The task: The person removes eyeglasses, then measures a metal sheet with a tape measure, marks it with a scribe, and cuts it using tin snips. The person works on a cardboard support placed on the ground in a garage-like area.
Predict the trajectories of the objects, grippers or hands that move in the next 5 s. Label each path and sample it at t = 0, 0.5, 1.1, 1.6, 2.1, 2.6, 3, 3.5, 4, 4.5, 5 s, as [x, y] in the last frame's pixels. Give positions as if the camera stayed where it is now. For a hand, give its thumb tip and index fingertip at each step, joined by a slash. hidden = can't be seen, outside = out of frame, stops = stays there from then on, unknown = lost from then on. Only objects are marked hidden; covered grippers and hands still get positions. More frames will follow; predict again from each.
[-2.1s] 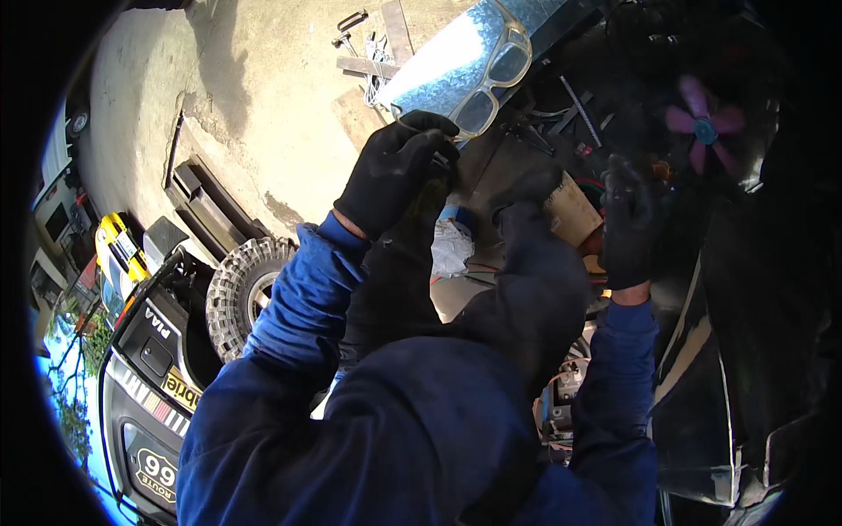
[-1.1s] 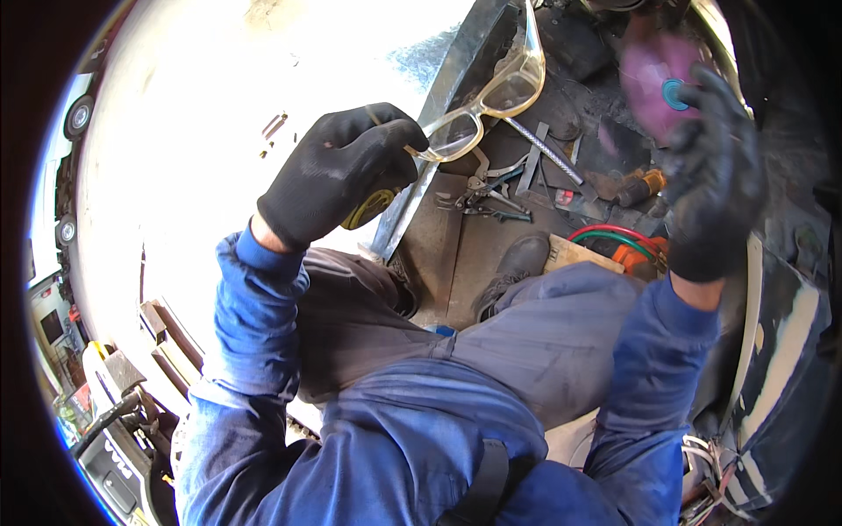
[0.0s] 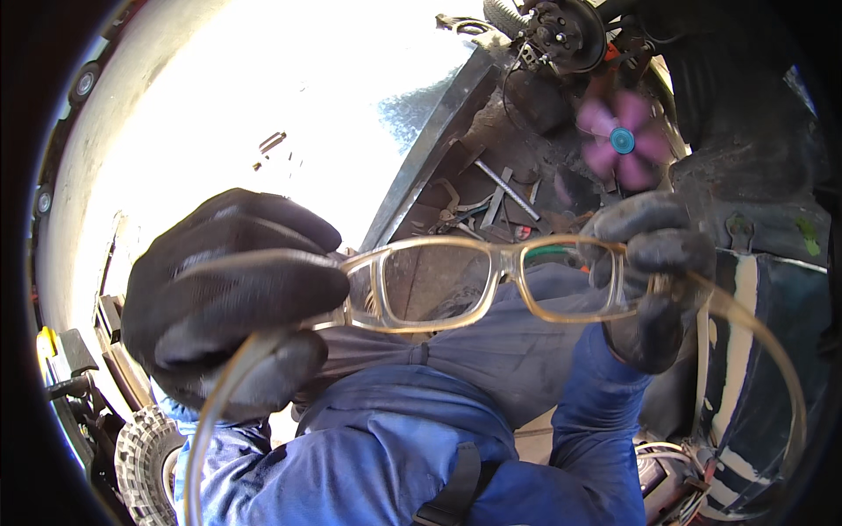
clear amber-framed safety glasses: [508, 266] [542, 229] hidden hidden hidden hidden hidden hidden hidden hidden hidden
yellow tape measure: hidden hidden [286, 189] [427, 213] [546, 175] [475, 228] stops
brown cardboard sheet: [532, 273] [532, 273] [532, 273] [532, 273] [532, 273] [532, 273] [532, 273] [550, 320] [602, 160] [477, 116] [475, 96]
pointed metal scribe: hidden [569, 216] [573, 248] hidden hidden hidden hidden hidden hidden hidden hidden
left hand: [334, 342]/[310, 287] [438, 257]/[415, 218] [403, 185]/[407, 145] [441, 202]/[459, 151] [441, 390]/[475, 360] [431, 367]/[463, 351] [425, 314]/[452, 298] [334, 205]/[374, 182] [413, 76]/[430, 61] [379, 89]/[395, 83] [402, 84]/[407, 90]
right hand: [641, 325]/[620, 247] [655, 276]/[639, 232] [673, 209]/[662, 165] [412, 245]/[441, 175] [537, 194]/[551, 166] [502, 240]/[511, 233] [599, 304]/[602, 296] [563, 342]/[564, 342] [664, 205]/[660, 190] [556, 126]/[547, 119] [534, 115]/[529, 112]

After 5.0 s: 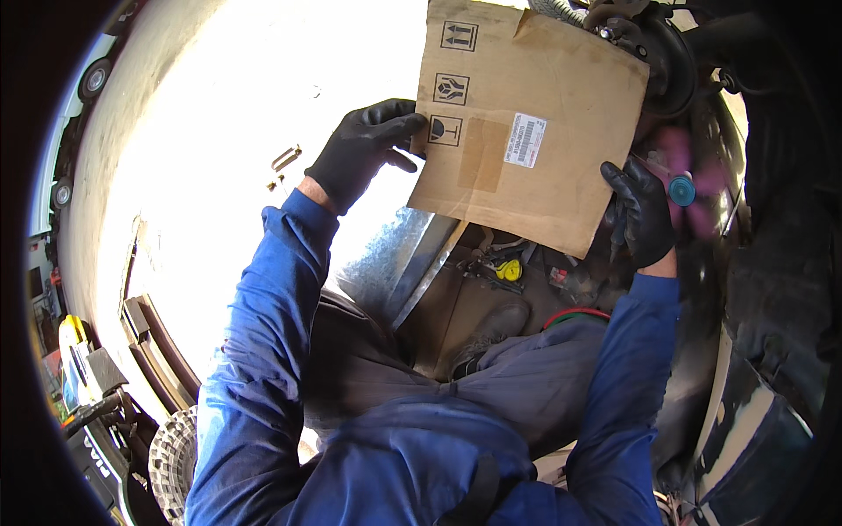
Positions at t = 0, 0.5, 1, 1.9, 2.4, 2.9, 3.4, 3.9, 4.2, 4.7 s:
brown cardboard sheet: [526, 125] [497, 145] [486, 136] [509, 114] [506, 117] [503, 118] [472, 131] [499, 123] [469, 123] [462, 110]
left hand: [419, 116]/[429, 119] [401, 110]/[410, 95] [384, 104]/[382, 85] [386, 89]/[400, 92] [384, 88]/[397, 89] [387, 91]/[398, 88] [365, 93]/[379, 84] [387, 115]/[394, 96] [374, 87]/[349, 42] [426, 180]/[455, 119]
right hand: [605, 167]/[597, 157] [599, 167]/[600, 137] [602, 160]/[611, 127] [602, 153]/[597, 150] [608, 176]/[603, 143] [610, 167]/[603, 141] [598, 164]/[591, 130] [612, 164]/[619, 132] [585, 167]/[593, 136] [493, 193]/[492, 162]

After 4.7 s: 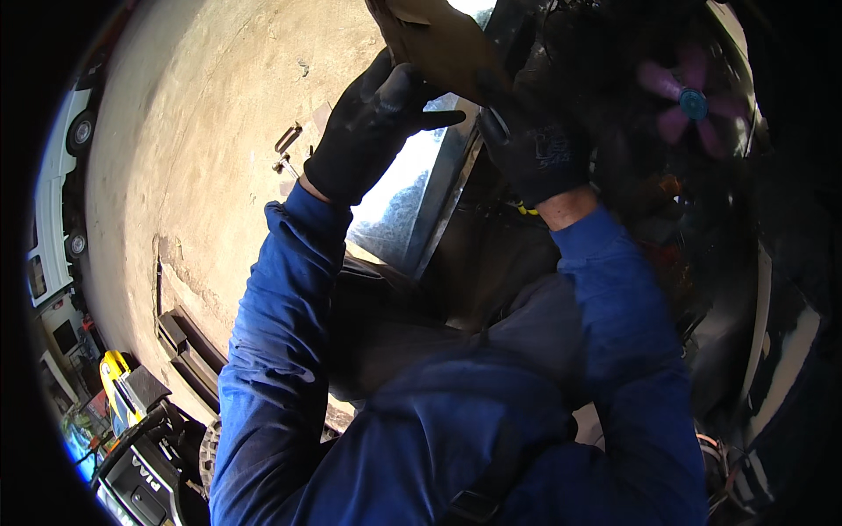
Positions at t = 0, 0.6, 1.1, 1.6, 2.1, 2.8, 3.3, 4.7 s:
yellow tape measure: [528, 209] [528, 209] [528, 209] [528, 209] [528, 209] [525, 198] hidden [435, 144]
brown cardboard sheet: [441, 42] [411, 91] [364, 71] [337, 60] [388, 131] [450, 106] [564, 169] [541, 184]
left hand: [405, 99]/[430, 45] [329, 127]/[339, 97] [256, 130]/[263, 105] [241, 119]/[246, 100] [304, 168]/[312, 154] [373, 181]/[367, 146] [525, 192]/[526, 189] [452, 172]/[439, 99]
right hand: [489, 114]/[481, 82] [546, 96]/[549, 72] [561, 96]/[566, 81] [627, 103]/[620, 74] [590, 185]/[592, 157] [518, 207]/[529, 174] [626, 260]/[650, 248] [437, 121]/[442, 130]

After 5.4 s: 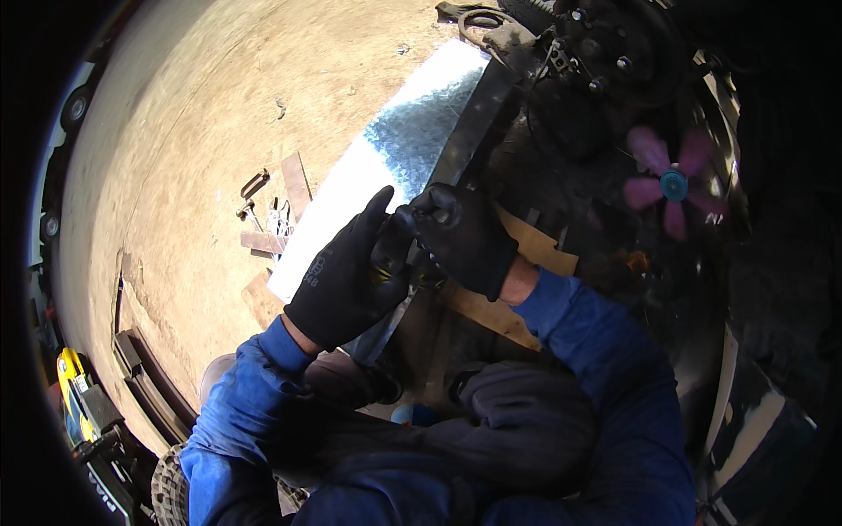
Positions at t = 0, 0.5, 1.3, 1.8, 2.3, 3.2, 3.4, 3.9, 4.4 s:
yellow tape measure: [389, 255] [391, 252] [378, 263] [358, 246] [287, 328] [335, 319] [329, 310] [330, 308] [337, 384]
pointed metal scribe: hidden hidden [467, 274] [463, 261] [541, 186] [539, 198] [537, 201] [534, 203] hidden
left hand: [402, 273]/[394, 188] [415, 266]/[401, 199] [386, 252]/[374, 211] [379, 253]/[369, 216] [297, 325]/[297, 332] [345, 316]/[345, 327] [338, 307]/[341, 322] [333, 301]/[338, 314] [349, 383]/[341, 362]
right hand: [403, 219]/[413, 226] [406, 221]/[414, 222] [407, 246]/[406, 235] [410, 206]/[411, 207] [544, 97]/[539, 102] [540, 127]/[531, 128] [539, 132]/[529, 132] [527, 135]/[518, 132] [512, 99]/[510, 85]

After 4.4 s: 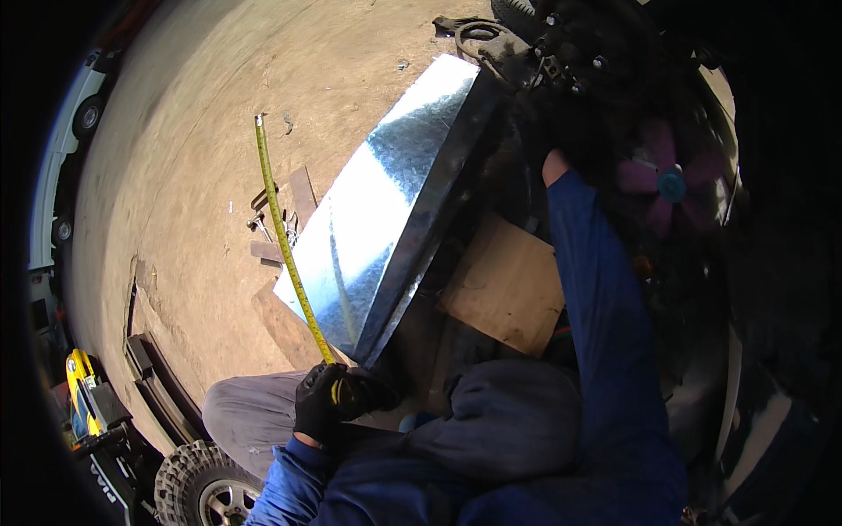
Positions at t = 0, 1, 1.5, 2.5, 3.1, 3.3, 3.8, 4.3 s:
yellow tape measure: [338, 388] [235, 301] [235, 279] [268, 272] [390, 344] hidden hidden hidden
bent galvanized metal sheet: [388, 204] [373, 233] [379, 229] [392, 218] stops
left hand: [349, 386]/[341, 366] [235, 292]/[240, 290] [230, 264]/[238, 262] [265, 257]/[272, 254] [387, 324]/[396, 331] [406, 330]/[405, 336] [391, 334]/[391, 332] [337, 304]/[347, 290]
right hand: [508, 110]/[506, 96] [489, 267]/[493, 257] [482, 272]/[486, 263] [516, 291]/[530, 270] [497, 384]/[503, 375] [492, 395]/[498, 386] [479, 387]/[489, 375] [526, 374]/[542, 362]

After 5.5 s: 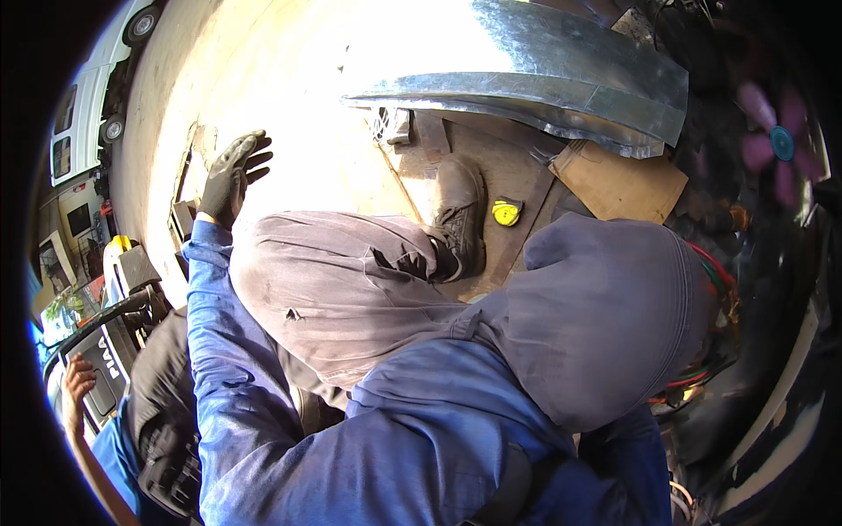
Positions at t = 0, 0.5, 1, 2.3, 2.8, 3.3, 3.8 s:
bent galvanized metal sheet: [520, 66] [520, 66] [520, 66] [556, 64] [559, 73] [560, 71] [568, 71]
steel try square: hidden hidden hidden hidden hidden [710, 152] [769, 146]
left hand: [249, 138]/[265, 133] [398, 222]/[398, 220] [381, 193]/[381, 192] [542, 101]/[578, 40] [539, 111]/[581, 47] [539, 108]/[582, 46] [545, 110]/[591, 57]
right hand: [697, 279]/[711, 275] [800, 346]/[815, 339] [802, 229]/[810, 208] [675, 187]/[677, 182] [641, 127]/[642, 122] [740, 169]/[742, 164] unknown

